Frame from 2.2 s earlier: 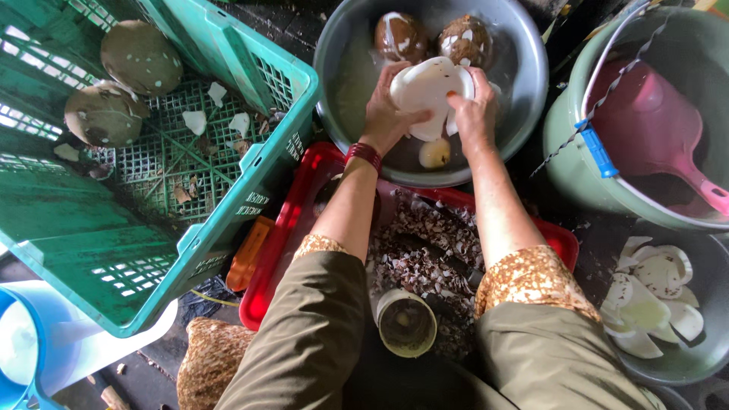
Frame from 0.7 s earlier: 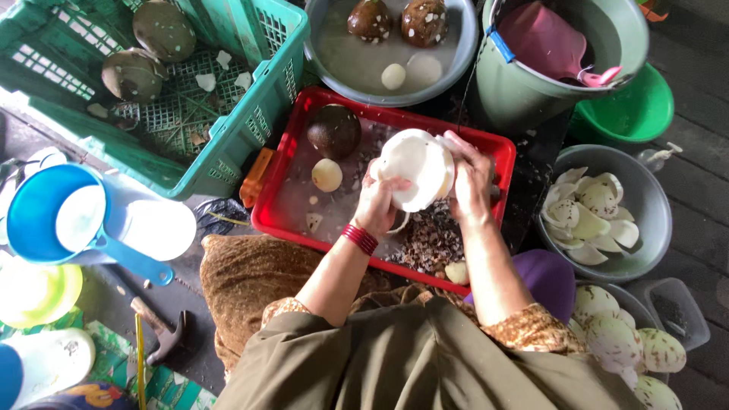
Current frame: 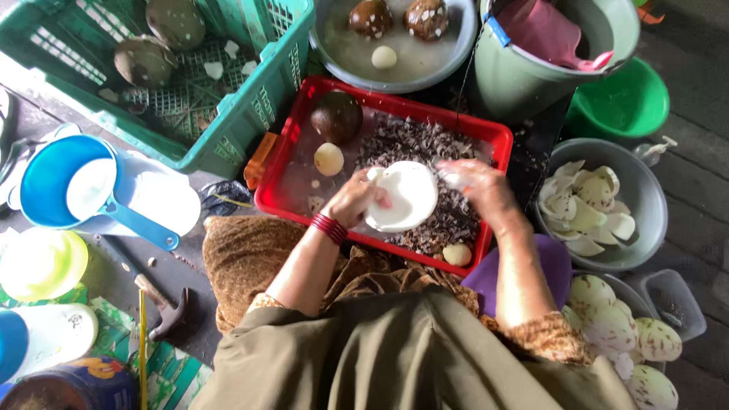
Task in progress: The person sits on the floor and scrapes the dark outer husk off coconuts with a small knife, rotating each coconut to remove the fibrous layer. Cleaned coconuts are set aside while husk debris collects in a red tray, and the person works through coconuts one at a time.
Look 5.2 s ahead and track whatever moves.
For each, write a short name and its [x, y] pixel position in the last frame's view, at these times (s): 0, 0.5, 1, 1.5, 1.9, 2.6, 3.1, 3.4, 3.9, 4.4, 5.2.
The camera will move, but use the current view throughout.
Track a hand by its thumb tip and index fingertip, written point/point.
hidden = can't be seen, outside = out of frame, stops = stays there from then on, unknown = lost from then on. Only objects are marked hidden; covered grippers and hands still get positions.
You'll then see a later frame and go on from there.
white coconut flesh pieces: [403, 196] [435, 180] [586, 180] [577, 187] hidden hidden hidden hidden hidden hidden hidden
brown coconut: [427, 17] [427, 17] [427, 17] [427, 17] [427, 17] [427, 17] [433, 20] [424, 27] [377, 145] [391, 176] [397, 185]
left hand: [390, 196]/[396, 171] [420, 190]/[415, 165] [389, 164]/[375, 132] [344, 149]/[336, 129] [358, 154]/[350, 132] [371, 164]/[363, 144] [370, 166]/[361, 143] [367, 163]/[361, 143] [364, 165]/[362, 124] [408, 213]/[370, 148] [410, 219]/[381, 153]
right hand: [455, 179]/[445, 163] [452, 190]/[432, 178] [606, 168]/[586, 153] [451, 147]/[452, 134] [401, 81]/[403, 80] [372, 100]/[377, 82] [406, 36]/outside [434, 6]/[441, 8] [417, 116]/[392, 104] [474, 169]/[462, 162] [433, 217]/[434, 182]

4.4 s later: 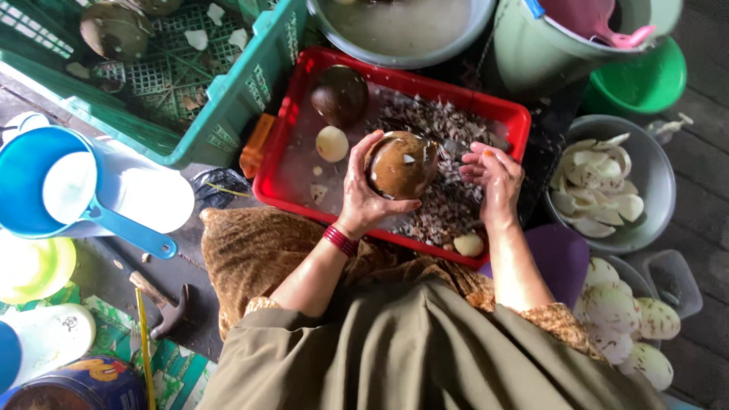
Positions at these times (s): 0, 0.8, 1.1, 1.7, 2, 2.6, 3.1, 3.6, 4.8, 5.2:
brown coconut: [401, 165] [407, 174] [404, 175] [407, 171] [399, 170] [401, 166] [409, 179] [406, 178] [416, 174] [410, 169]
small knife: hidden [447, 159] [446, 174] [426, 123] [414, 144] [376, 167] [417, 129] hidden [419, 124] [419, 122]
left hand: [418, 203]/[377, 132] [419, 208]/[388, 137] [416, 211]/[374, 135] [420, 205]/[394, 135] [419, 204]/[389, 141] [420, 194]/[408, 143] [413, 212]/[401, 149] [425, 212]/[407, 149] stops
right hand: [485, 152]/[472, 143] [439, 201]/[441, 164] [436, 186]/[443, 164] [432, 145]/[413, 137] [409, 153]/[413, 138] [405, 172]/[433, 131] [414, 155]/[411, 147] [418, 152]/[443, 122] [426, 150]/[421, 139] [420, 154]/[413, 147]

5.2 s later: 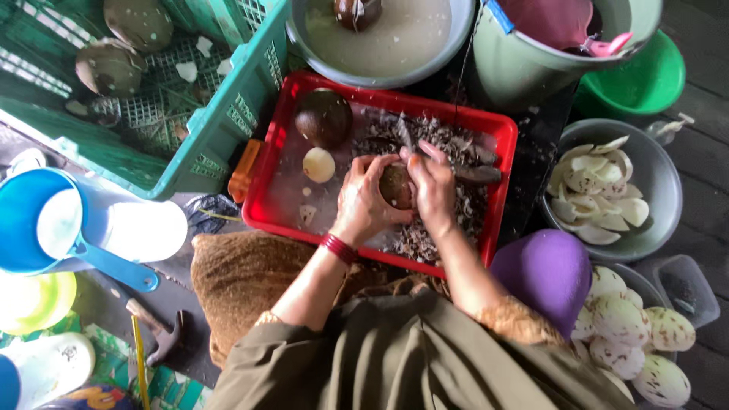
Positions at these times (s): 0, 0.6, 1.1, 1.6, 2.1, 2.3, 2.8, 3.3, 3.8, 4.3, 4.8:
small knife: [407, 138] [405, 143] [412, 144] [409, 145] [412, 145] [414, 145] [405, 147] [409, 145] [412, 143] [399, 140] [368, 176]
left hand: [408, 216]/[396, 160] [412, 217]/[398, 160] [406, 225]/[403, 161] [409, 221]/[391, 158] [414, 205]/[392, 150] [406, 228]/[393, 160] [409, 219]/[391, 159] [414, 197]/[393, 147] [409, 219]/[398, 154] [410, 212]/[394, 153] [410, 195]/[395, 148]
right hand: [409, 169]/[402, 162] [408, 164]/[402, 153] [424, 156]/[415, 150] [410, 171]/[416, 151] [401, 186]/[405, 165] [423, 157]/[411, 154] [409, 172]/[414, 151] [399, 174]/[405, 152] [417, 155]/[411, 150] [402, 162]/[399, 151] [395, 180]/[398, 163]

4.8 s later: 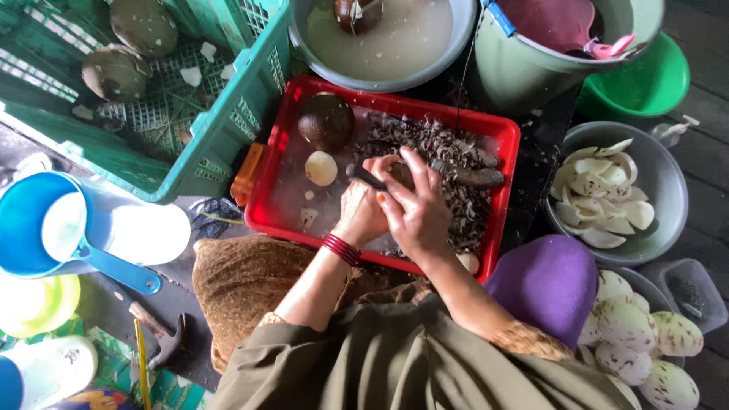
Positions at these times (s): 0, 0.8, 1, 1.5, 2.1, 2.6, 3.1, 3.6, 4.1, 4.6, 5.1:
brown coconut: [399, 180] [397, 186] [395, 185] [407, 193] [400, 181] [404, 193] [393, 189] [404, 189] [402, 187] stops
small knife: [370, 179] [394, 153] [400, 147] [411, 141] [370, 181] [410, 139] [411, 138] [411, 138] [434, 142] [420, 146] [405, 150]
left hand: [412, 198]/[397, 151] [414, 215]/[394, 156] [409, 212]/[394, 158] [408, 221]/[403, 161] [415, 199]/[405, 155] [413, 226]/[405, 162] [415, 211]/[399, 156] [409, 220]/[398, 165] [414, 222]/[395, 153] [413, 190]/[396, 147] [421, 196]/[402, 152]
right hand: [397, 183]/[400, 166] [401, 173]/[403, 155] [401, 171]/[397, 157] [418, 151]/[409, 145] [397, 182]/[404, 165] [416, 164]/[411, 157] [404, 170]/[399, 159] [412, 158]/[411, 154] [431, 158]/[427, 150] [397, 175]/[399, 163] [404, 177]/[404, 161]

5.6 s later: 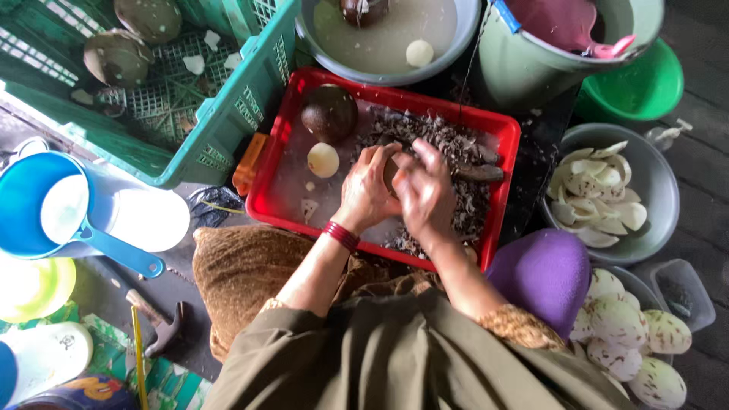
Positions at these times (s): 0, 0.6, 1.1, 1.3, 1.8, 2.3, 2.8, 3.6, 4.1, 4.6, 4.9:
small knife: hidden hidden [423, 144] [420, 141] [413, 132] [373, 172] [373, 172] [372, 172] [390, 160] [408, 147] [407, 138]
left hand: [415, 197]/[400, 140] [417, 198]/[402, 146] [413, 213]/[394, 141] [419, 210]/[399, 148] [411, 213]/[400, 156] [418, 196]/[417, 156] [418, 210]/[392, 143] [420, 197]/[406, 147] [415, 218]/[400, 155] [413, 217]/[388, 151] [412, 217]/[394, 156]
right hand: [408, 165]/[408, 157] [401, 163]/[405, 149] [422, 171]/[415, 166] [418, 152]/[411, 152] [413, 158]/[407, 152] [403, 175]/[411, 157] [413, 178]/[414, 167] [407, 179]/[418, 155] [408, 168]/[410, 163] [413, 162]/[406, 157] [408, 152]/[399, 149]

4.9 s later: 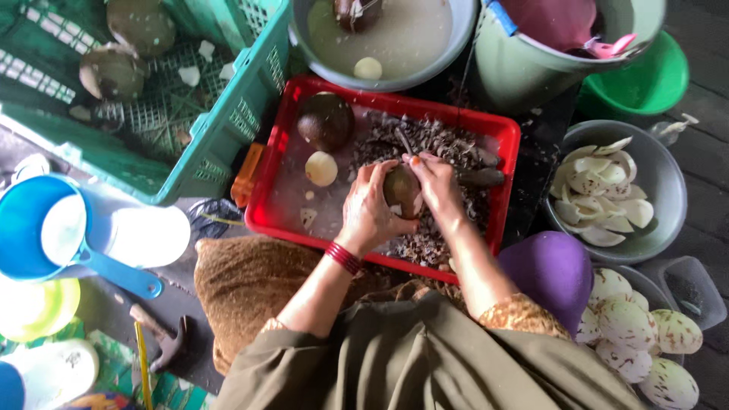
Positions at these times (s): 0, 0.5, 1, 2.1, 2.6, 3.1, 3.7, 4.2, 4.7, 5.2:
small knife: [406, 143] [412, 147] [410, 142] hidden hidden [405, 159] [407, 137] [418, 147] [413, 149] hidden
left hand: [413, 223]/[393, 162] [413, 223]/[396, 159] [408, 224]/[393, 166] [411, 228]/[391, 159] [411, 193]/[391, 153] [417, 222]/[391, 152] [410, 220]/[396, 161] [413, 224]/[401, 159] [414, 217]/[398, 157] [416, 195]/[398, 145]
right hand: [407, 158]/[398, 155] [423, 149]/[414, 156] [412, 161]/[408, 154] [414, 179]/[416, 163] [399, 181]/[412, 157] [407, 185]/[403, 173] [410, 156]/[405, 153] [422, 152]/[411, 152] [412, 163]/[406, 163] [399, 176]/[403, 162]

